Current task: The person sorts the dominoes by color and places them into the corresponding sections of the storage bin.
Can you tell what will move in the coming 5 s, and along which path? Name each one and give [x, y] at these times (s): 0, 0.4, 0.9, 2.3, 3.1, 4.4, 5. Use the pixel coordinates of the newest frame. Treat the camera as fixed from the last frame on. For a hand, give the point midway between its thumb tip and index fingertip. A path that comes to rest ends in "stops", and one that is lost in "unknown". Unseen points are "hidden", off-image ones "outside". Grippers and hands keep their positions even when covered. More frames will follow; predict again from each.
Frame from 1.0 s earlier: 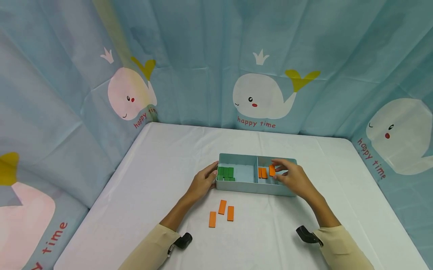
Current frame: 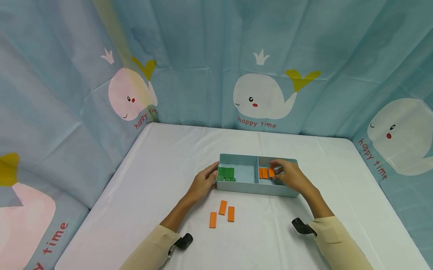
right hand: [269, 171] [269, 171] [269, 172] [253, 188] [235, 203] [225, 214] [230, 210]

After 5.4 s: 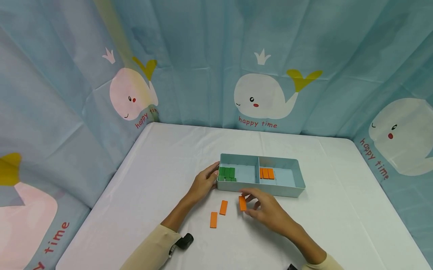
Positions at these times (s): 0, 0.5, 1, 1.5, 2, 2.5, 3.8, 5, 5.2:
orange domino: [242, 203] [251, 196] [259, 188] [265, 181] [268, 176] [267, 173] [262, 181] hidden hidden
right hand: [238, 203] [247, 195] [256, 187] [263, 180] [265, 174] [265, 171] [259, 176] [258, 174] [254, 178]

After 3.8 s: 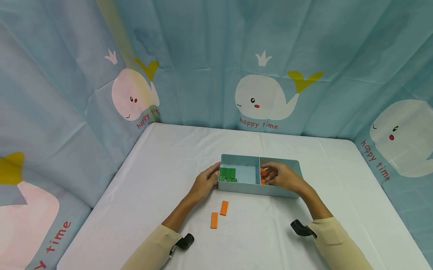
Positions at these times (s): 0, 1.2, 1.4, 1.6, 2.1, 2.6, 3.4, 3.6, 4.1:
right hand: [260, 177] [258, 175] [255, 179] [251, 183] [241, 193] [231, 200] [221, 206] stops

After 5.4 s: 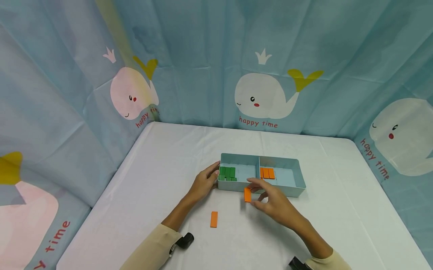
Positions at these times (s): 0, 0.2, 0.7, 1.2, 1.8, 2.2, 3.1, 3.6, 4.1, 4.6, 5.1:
orange domino: [248, 195] [252, 191] [260, 185] [267, 179] [270, 175] [269, 175] [267, 180] stops
right hand: [244, 193] [249, 190] [258, 183] [266, 176] [268, 172] [267, 172] [266, 177] [265, 177] [267, 173] [265, 172] [259, 178]

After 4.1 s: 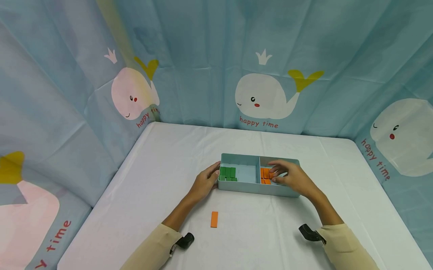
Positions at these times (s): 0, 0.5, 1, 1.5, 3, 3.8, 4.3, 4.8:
orange domino: [214, 219] [214, 219] [214, 219] [214, 219] [214, 219] [214, 219] [217, 219] [226, 213]
right hand: [267, 173] [265, 172] [259, 178] [247, 190] [214, 215] [208, 220] [210, 218] [222, 212]

